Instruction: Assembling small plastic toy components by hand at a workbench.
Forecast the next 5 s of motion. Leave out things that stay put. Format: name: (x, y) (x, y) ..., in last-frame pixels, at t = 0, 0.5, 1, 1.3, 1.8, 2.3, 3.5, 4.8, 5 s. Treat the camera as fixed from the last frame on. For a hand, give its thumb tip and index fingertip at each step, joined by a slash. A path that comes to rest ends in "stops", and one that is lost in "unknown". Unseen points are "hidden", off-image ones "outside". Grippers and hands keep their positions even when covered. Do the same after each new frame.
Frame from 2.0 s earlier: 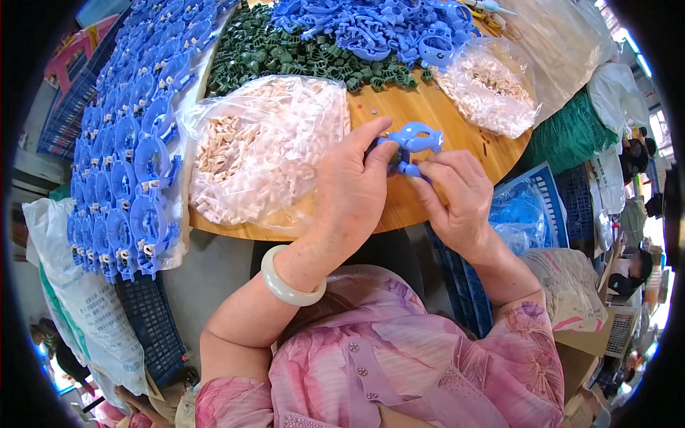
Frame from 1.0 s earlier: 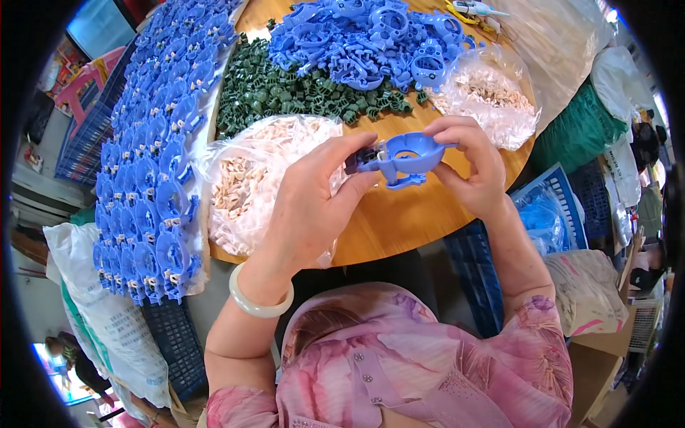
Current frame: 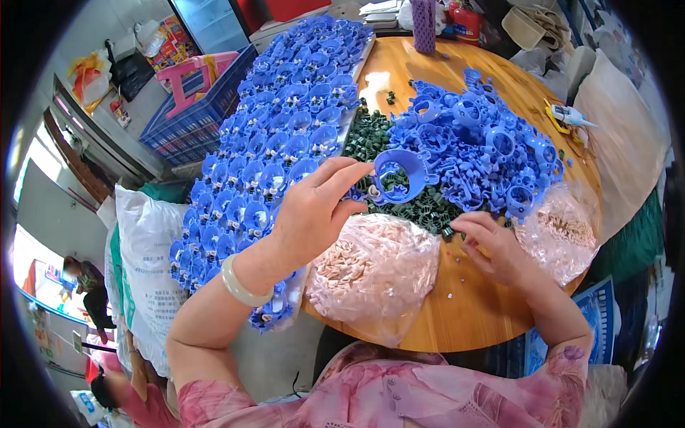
blue bear-shaped toy shell with arms fitted: (394, 177) (367, 164) (259, 106) (270, 112) (273, 119) hidden hidden hidden hidden
blue bear-shaped toy shell: hidden hidden hidden hidden hidden hidden (515, 184) (430, 276) (429, 279)
left hand: (361, 206)/(370, 168) (337, 188)/(345, 153) (254, 124)/(242, 104) (271, 123)/(257, 108) (272, 133)/(260, 120) (351, 116)/(349, 100) (519, 203)/(515, 186) (425, 293)/(433, 267) (425, 296)/(433, 267)
right hand: (468, 247)/(455, 225) (470, 251)/(457, 238) (473, 249)/(462, 238) (472, 247)/(462, 236) (473, 246)/(466, 236) (472, 240)/(464, 234) (503, 230)/(520, 215) (474, 272)/(467, 263) (471, 277)/(470, 263)

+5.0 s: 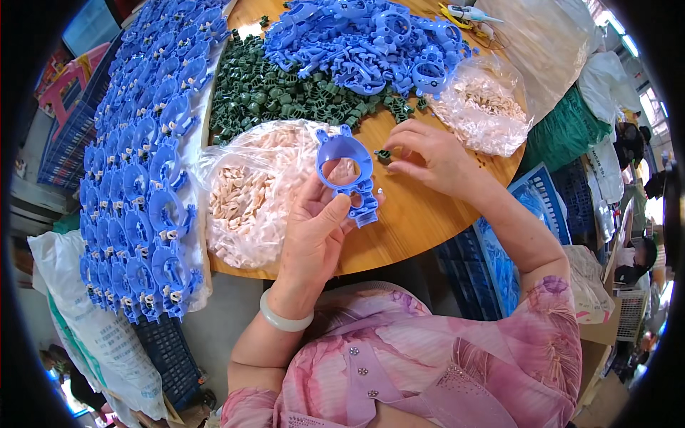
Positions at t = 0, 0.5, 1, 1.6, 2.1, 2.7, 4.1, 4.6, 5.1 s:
dark green plastic button: (383, 156) (389, 163) (357, 207) (359, 210) (358, 213) hidden (358, 206) (363, 221) (365, 222)
small beige plastic lever: hidden hidden hidden hidden hidden hidden (319, 177) (343, 211) (349, 217)
left hand: (348, 193)/(347, 160) (352, 196)/(346, 157) (345, 207)/(332, 160) (353, 214)/(335, 162) (355, 228)/(329, 169) (358, 201)/(347, 156) (343, 205)/(339, 157) (341, 210)/(348, 170) (353, 220)/(350, 174)
right hand: (398, 167)/(392, 150) (399, 174)/(400, 162) (378, 213)/(376, 209) (384, 218)/(376, 212) (380, 229)/(369, 219) (359, 210)/(349, 198) (338, 173)/(330, 163) (374, 215)/(370, 211) (378, 218)/(377, 210)

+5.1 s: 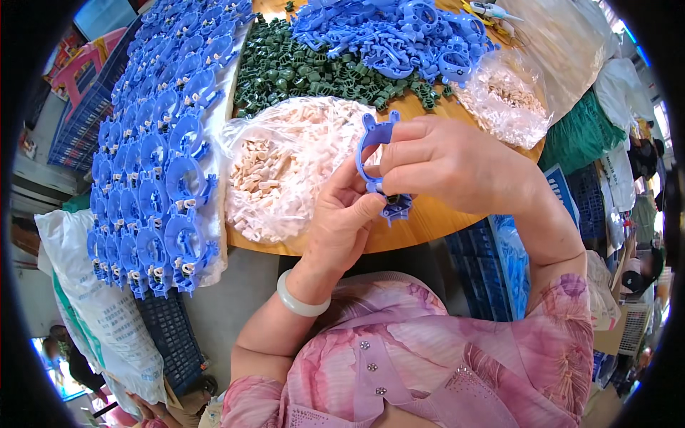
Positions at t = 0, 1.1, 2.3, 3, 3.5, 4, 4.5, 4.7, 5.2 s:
blue bear-shaped toy shell: (378, 158) (364, 155) (373, 156) (376, 156) (374, 158) (375, 158) (372, 165) stops
dark green plastic button: (394, 199) (387, 184) (390, 192) (393, 196) (391, 198) (390, 194) hidden hidden hidden
left hand: (383, 194)/(379, 151) (372, 189)/(353, 138) (379, 194)/(363, 140) (384, 197)/(362, 139) (384, 198)/(364, 140) (386, 200)/(362, 141) (393, 217)/(356, 145) stops
right hand: (409, 193)/(409, 184) (401, 193)/(394, 178) (404, 184)/(391, 178) (392, 185)/(387, 179) (397, 188)/(392, 180) (401, 186)/(395, 178) (395, 197)/(382, 172) (392, 199)/(380, 180) (396, 205)/(397, 199)

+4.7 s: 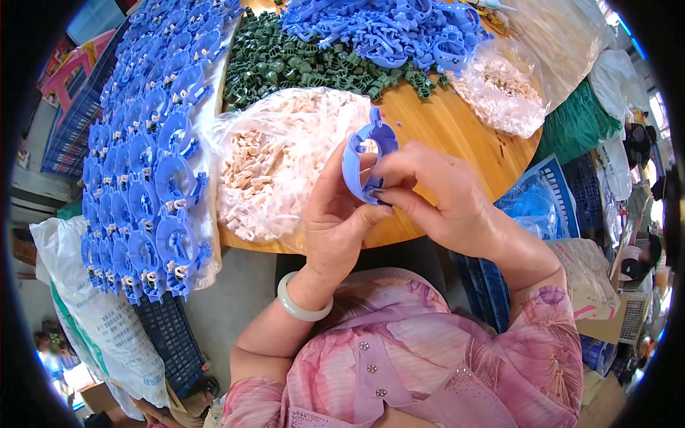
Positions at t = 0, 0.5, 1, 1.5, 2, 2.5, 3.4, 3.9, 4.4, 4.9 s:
blue bear-shaped toy shell: (368, 158) (368, 160) (365, 162) (364, 162) (366, 162) (362, 151) (363, 164) (367, 165) (377, 161) (419, 151)
dark green plastic button: hidden hidden hidden (377, 192) (379, 192) (377, 181) (382, 187) (383, 182) (391, 191) (398, 184)
small beige plastic lever: (376, 192) (376, 194) (370, 191) (366, 189) (368, 189) (365, 177) (375, 192) (378, 192) (378, 192) hidden
small beige plastic lever: hidden hidden hidden hidden hidden (426, 130) (379, 169) (383, 171) (394, 181) hidden
left hand: (391, 212)/(349, 139) (391, 214)/(346, 140) (382, 212)/(352, 147) (370, 199)/(354, 146) (371, 199)/(357, 148) (370, 185)/(353, 133) (384, 208)/(349, 142) (390, 209)/(355, 142) (385, 204)/(375, 145) (422, 221)/(432, 175)
right hand: (390, 192)/(378, 172) (394, 198)/(395, 191) (390, 197)/(389, 191) (490, 86)/(485, 81) (494, 78)/(491, 77) (442, 122)/(437, 110) (384, 171)/(384, 136) (396, 178)/(398, 175) (408, 156)/(410, 131) (424, 122)/(417, 121)

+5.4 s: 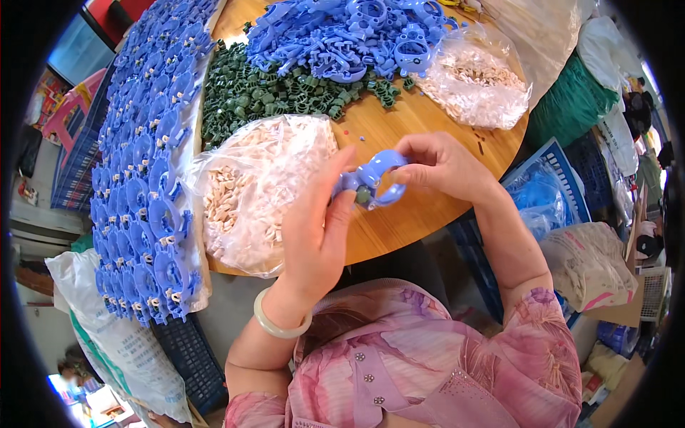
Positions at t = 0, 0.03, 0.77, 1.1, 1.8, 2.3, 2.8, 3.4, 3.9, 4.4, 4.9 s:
blue bear-shaped toy shell: (376, 179) (378, 181) (383, 180) (376, 179) (374, 175) (376, 176) (375, 180) (364, 170) (361, 167) (362, 168) (370, 176)
dark green plastic button: (363, 195) (362, 192) (361, 190) (350, 189) (348, 187) (352, 189) (349, 192) (334, 185) (328, 183) (330, 184) (345, 181)
small blue toy arm: hidden hidden hidden hidden hidden hidden (358, 72) (388, 111) (411, 145) (420, 132) (346, 166)
left hand: (357, 200)/(361, 161) (350, 194)/(354, 157) (345, 175)/(361, 157) (334, 176)/(352, 158) (331, 174)/(349, 157) (336, 178)/(351, 159) (333, 180)/(352, 162) (316, 172)/(339, 154) (309, 172)/(333, 153) (310, 173)/(332, 153) (329, 170)/(341, 152)
right hand: (394, 170)/(389, 168) (394, 171)/(391, 170) (392, 166)/(399, 176) (394, 113)/(396, 103) (389, 97)/(388, 90) (345, 62)/(343, 45) (368, 68)/(361, 66) (404, 154)/(398, 142) (420, 151)/(405, 139) (426, 134)/(414, 121) (366, 172)/(353, 164)

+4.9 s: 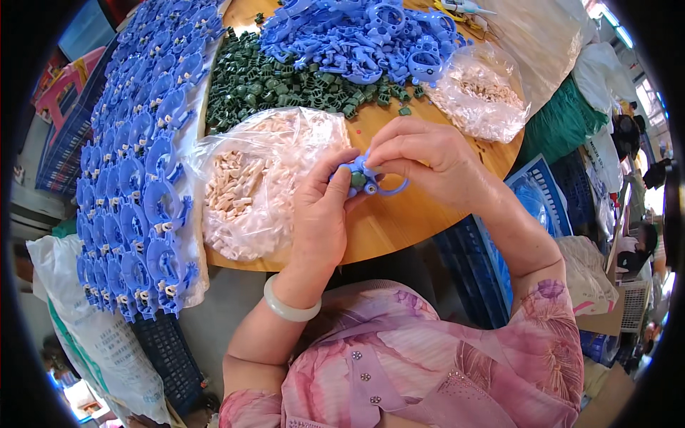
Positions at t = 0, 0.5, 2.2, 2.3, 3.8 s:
small blue toy arm: (366, 164) (368, 159) (378, 165) (381, 164) (373, 157)
right hand: (384, 171)/(373, 162) (374, 150)/(373, 149) (388, 153)/(376, 140) (388, 143)/(377, 133) (392, 188)/(390, 185)

